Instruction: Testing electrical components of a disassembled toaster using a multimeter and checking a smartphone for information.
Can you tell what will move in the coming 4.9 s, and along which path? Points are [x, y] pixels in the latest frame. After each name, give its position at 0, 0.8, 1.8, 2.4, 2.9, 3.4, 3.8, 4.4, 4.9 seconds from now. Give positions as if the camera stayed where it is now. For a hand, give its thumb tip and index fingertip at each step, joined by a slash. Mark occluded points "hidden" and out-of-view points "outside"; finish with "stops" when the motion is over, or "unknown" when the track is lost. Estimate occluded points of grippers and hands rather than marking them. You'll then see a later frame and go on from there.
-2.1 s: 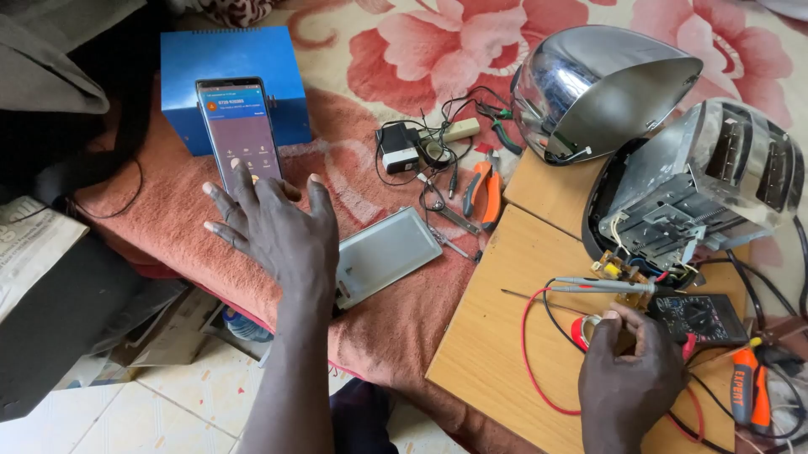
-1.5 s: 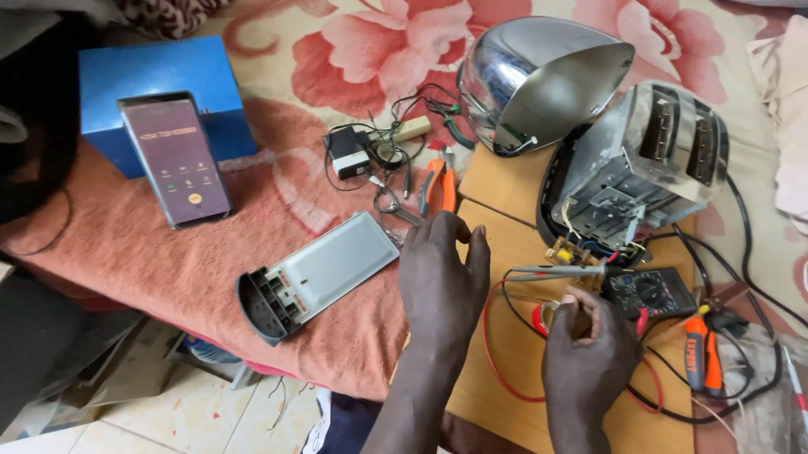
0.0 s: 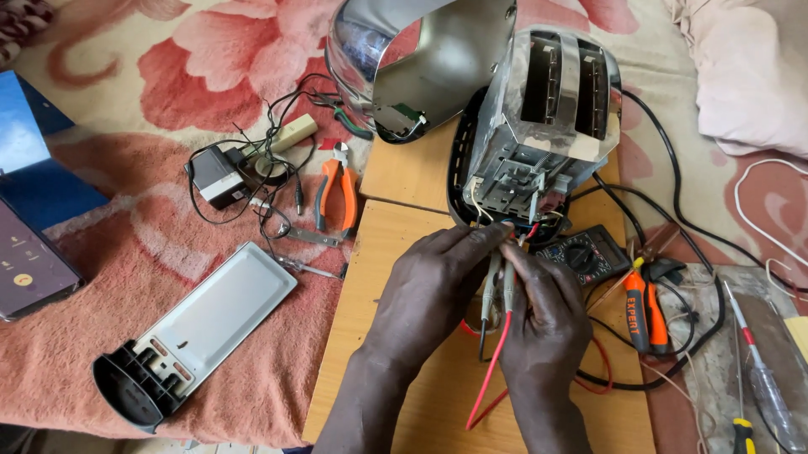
grey multimeter probe with red tip and red lead: [510, 280] [570, 263] [562, 268] [532, 278] [533, 280] [532, 276] [533, 276] [530, 277] [527, 281]
grey multimeter probe with black tip and black lead: [490, 284] [438, 256] [422, 257] [425, 251] [417, 260] [441, 245] [447, 238] [449, 234] [446, 230]
left hand: [494, 260]/[507, 226] [468, 229]/[470, 217] [478, 242]/[467, 223] [475, 240]/[468, 222] [448, 201]/[442, 163] [475, 223]/[469, 208] [485, 224]/[477, 215] [487, 223]/[474, 227] [483, 223]/[474, 228]
right hand: [511, 271]/[510, 246] [550, 254]/[553, 235] [540, 254]/[534, 243] [504, 262]/[511, 249] [502, 258]/[509, 249] [499, 258]/[508, 246] [501, 257]/[506, 245] [503, 258]/[501, 247] [500, 260]/[501, 249]

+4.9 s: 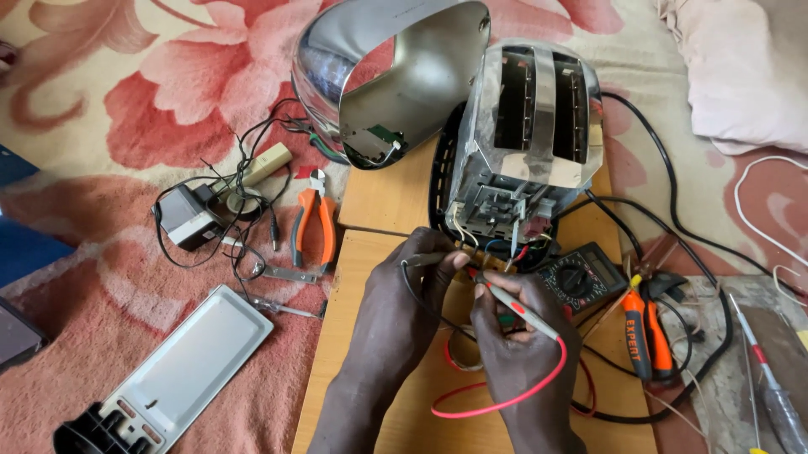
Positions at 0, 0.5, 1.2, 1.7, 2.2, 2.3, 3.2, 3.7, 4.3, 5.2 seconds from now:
right hand: [483, 292]/[484, 278] [482, 292]/[486, 278] [483, 292]/[488, 279] [494, 291]/[500, 276] [488, 292]/[494, 280] [485, 292]/[490, 281] [484, 285]/[492, 275] stops

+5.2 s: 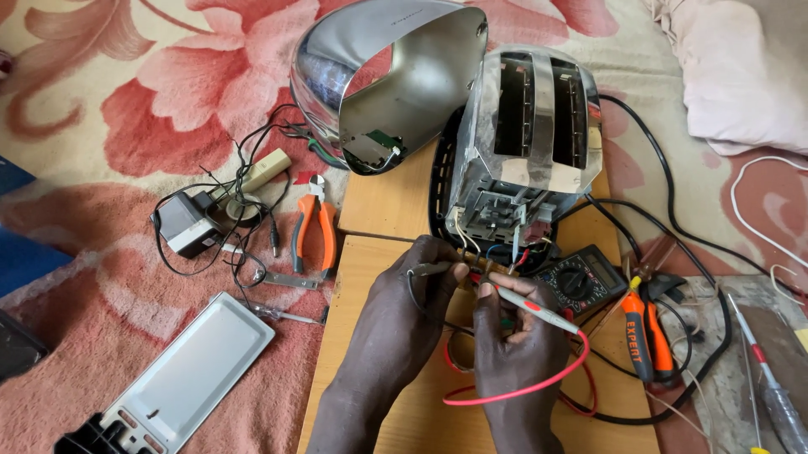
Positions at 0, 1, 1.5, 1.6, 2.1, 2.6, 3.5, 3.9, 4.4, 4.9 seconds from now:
grey multimeter probe with red tip and red lead: [532, 306] [525, 308] [528, 308] [527, 307] [527, 309] [526, 309] [534, 302] [517, 291] [516, 286] [524, 285]
grey multimeter probe with black tip and black lead: [432, 269] [434, 270] [435, 269] [434, 269] [435, 269] [433, 268] [433, 272] [438, 275] [439, 272] [448, 264]

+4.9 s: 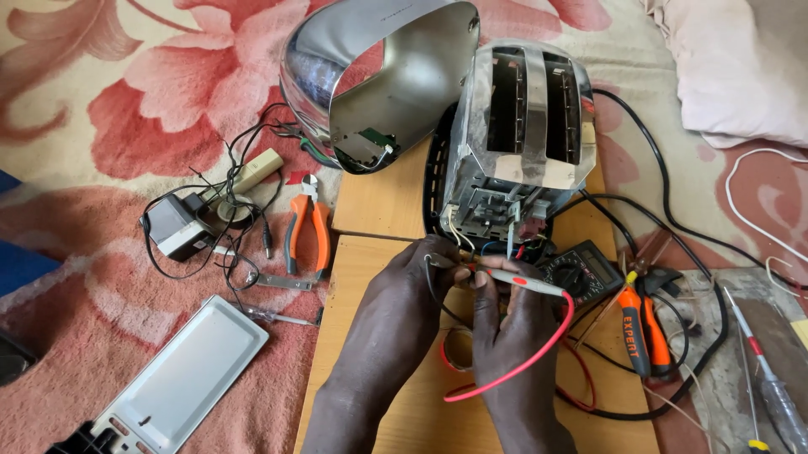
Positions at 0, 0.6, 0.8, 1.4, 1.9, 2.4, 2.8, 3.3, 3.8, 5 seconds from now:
grey multimeter probe with red tip and red lead: [519, 281] [523, 279] [524, 279] [524, 279] [524, 279] [539, 288] [561, 300] [633, 321] [637, 327] [589, 320]
grey multimeter probe with black tip and black lead: [442, 262] [436, 262] [436, 262] [436, 261] [436, 261] [438, 268] [432, 275] [431, 286] [437, 295] [438, 314]
small brown circuit board: [471, 257] [472, 259] [472, 259] [472, 262] [472, 262] [477, 266] [488, 282] [500, 289] [503, 298] [500, 303]
left hand: [459, 269]/[454, 279] [458, 266]/[453, 277] [462, 263]/[454, 275] [460, 266]/[454, 276] [460, 267]/[455, 276] [464, 269]/[460, 263] [464, 268]/[464, 264] [468, 274]/[469, 269] [475, 285]/[473, 277] [467, 299]/[472, 296]
right hand: [482, 279]/[486, 265] [485, 276]/[487, 266] [485, 275]/[487, 265] [486, 275]/[487, 266] [484, 275]/[486, 265] [497, 279]/[498, 266] [519, 291]/[518, 275] [592, 308]/[589, 294] [598, 314]/[590, 295] [551, 312]/[545, 296]

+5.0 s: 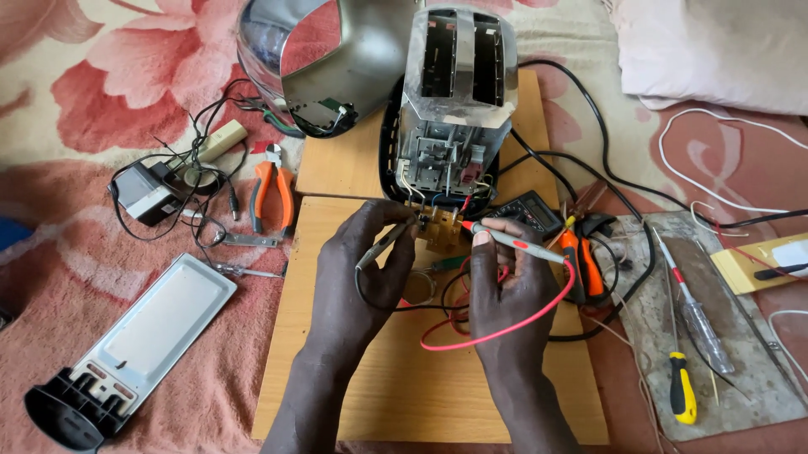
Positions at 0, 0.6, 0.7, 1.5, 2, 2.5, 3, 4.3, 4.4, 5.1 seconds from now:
grey multimeter probe with red tip and red lead: [518, 243] [526, 230] [526, 229] [529, 234] [528, 235] [525, 234] [525, 232] [536, 229] [533, 230] [510, 253]
grey multimeter probe with black tip and black lead: [384, 243] [400, 246] [404, 248] [408, 249] [410, 247] [409, 246] [409, 245] [364, 240] [354, 240] [315, 279]
left hand: [409, 228]/[413, 226] [423, 237]/[425, 227] [429, 234]/[431, 221] [439, 243]/[441, 235] [440, 242]/[444, 237] [440, 242]/[444, 236] [441, 241]/[445, 237] [379, 213]/[375, 199] [366, 214]/[360, 197] [303, 250]/[300, 225]
right hand: [486, 239]/[482, 227] [494, 227]/[490, 218] [496, 226]/[490, 219] [500, 236]/[492, 230] [498, 236]/[490, 231] [496, 233]/[487, 231] [493, 234]/[487, 229] [506, 225]/[502, 215] [507, 224]/[501, 213] [486, 231]/[483, 225]

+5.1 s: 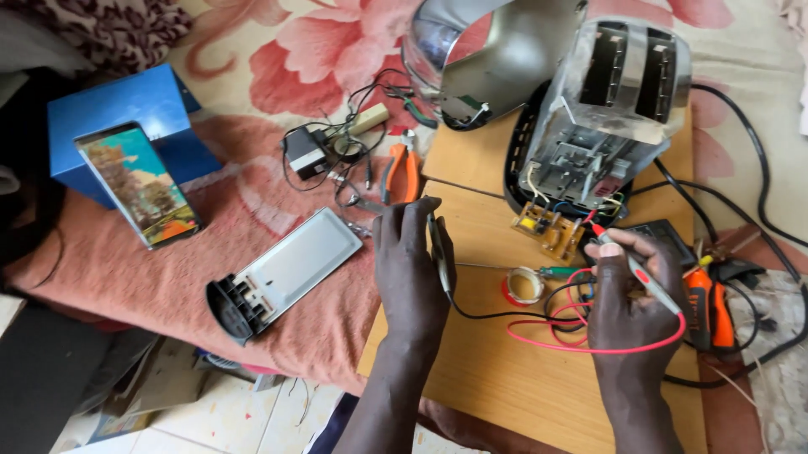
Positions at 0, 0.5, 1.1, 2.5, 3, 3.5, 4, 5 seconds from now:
grey multimeter probe with red tip and red lead: [638, 272] [608, 293] [499, 308] [484, 314] [480, 313] [478, 315] [484, 315] [501, 318]
grey multimeter probe with black tip and black lead: [438, 252] [400, 258] [442, 276] [463, 280] [460, 282] [458, 281] [465, 277] [487, 274]
left hand: [433, 224]/[436, 201] [368, 237]/[370, 211] [444, 276]/[446, 246] [189, 227]/[122, 202] [196, 227]/[125, 202] [203, 220]/[134, 193] [312, 202]/[312, 194] [458, 181]/[463, 167]
right hand: [615, 245]/[611, 238] [589, 262]/[584, 245] [453, 309]/[463, 266] [456, 312]/[456, 300] [455, 312]/[454, 298] [453, 312]/[452, 298] [457, 311]/[460, 297] [472, 305]/[479, 295]

